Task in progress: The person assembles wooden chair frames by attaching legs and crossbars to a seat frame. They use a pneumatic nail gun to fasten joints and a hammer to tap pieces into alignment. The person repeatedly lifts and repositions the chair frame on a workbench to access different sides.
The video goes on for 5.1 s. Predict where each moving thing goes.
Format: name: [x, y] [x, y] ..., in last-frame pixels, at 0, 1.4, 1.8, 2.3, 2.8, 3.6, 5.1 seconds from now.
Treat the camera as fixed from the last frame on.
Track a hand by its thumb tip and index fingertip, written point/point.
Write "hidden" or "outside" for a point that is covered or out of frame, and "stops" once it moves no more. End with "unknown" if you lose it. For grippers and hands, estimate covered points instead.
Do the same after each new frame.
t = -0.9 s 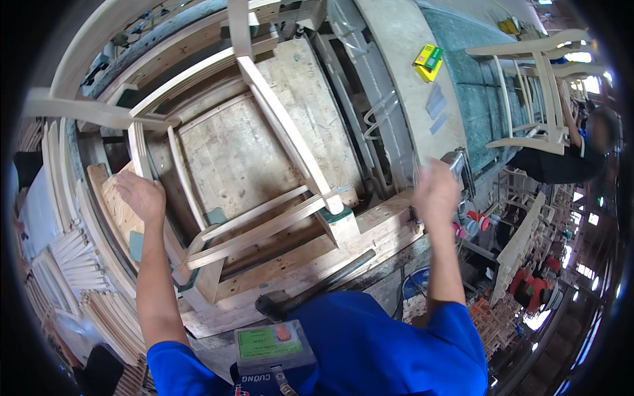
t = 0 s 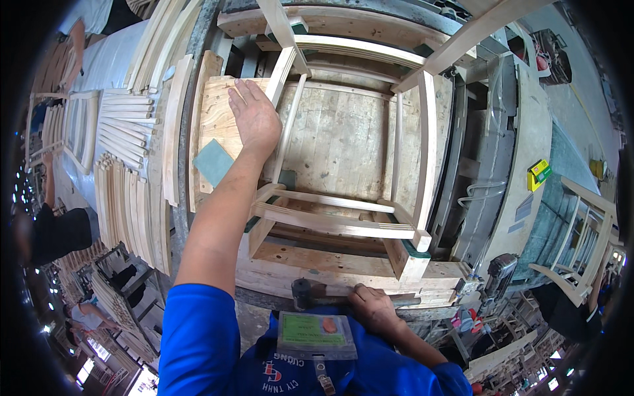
black mallet hammer: [339, 296] hidden hidden [556, 319] [352, 301] [349, 295] [276, 291]
pneumatic nail gun: [498, 277] [498, 277] [498, 277] [498, 277] [498, 277] [499, 271] [430, 214]
left hand: [262, 107]/[245, 81] [337, 195]/[322, 193] [333, 201]/[322, 195] [338, 199]/[331, 197] [346, 202]/[346, 198] [312, 305]/[315, 295] [430, 220]/[457, 232]

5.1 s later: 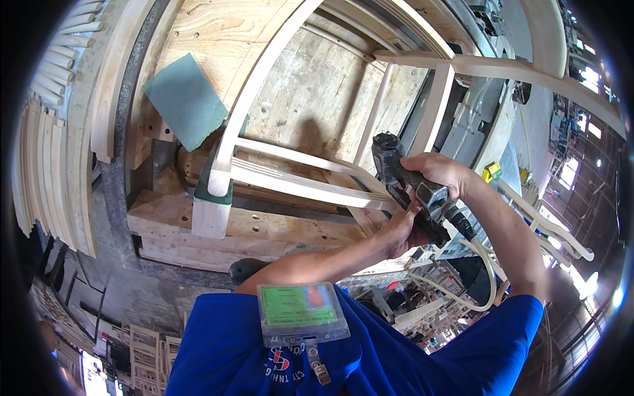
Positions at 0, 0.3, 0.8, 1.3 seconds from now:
pneumatic nail gun: [411, 188] [415, 190] [426, 89] [431, 80]
left hand: [418, 196]/[437, 210] [426, 203]/[442, 219] [389, 68]/[394, 77] [398, 53]/[403, 59]
right hand: [404, 159]/[401, 179] [409, 165]/[406, 188] [409, 112]/[418, 79] [410, 91]/[424, 64]

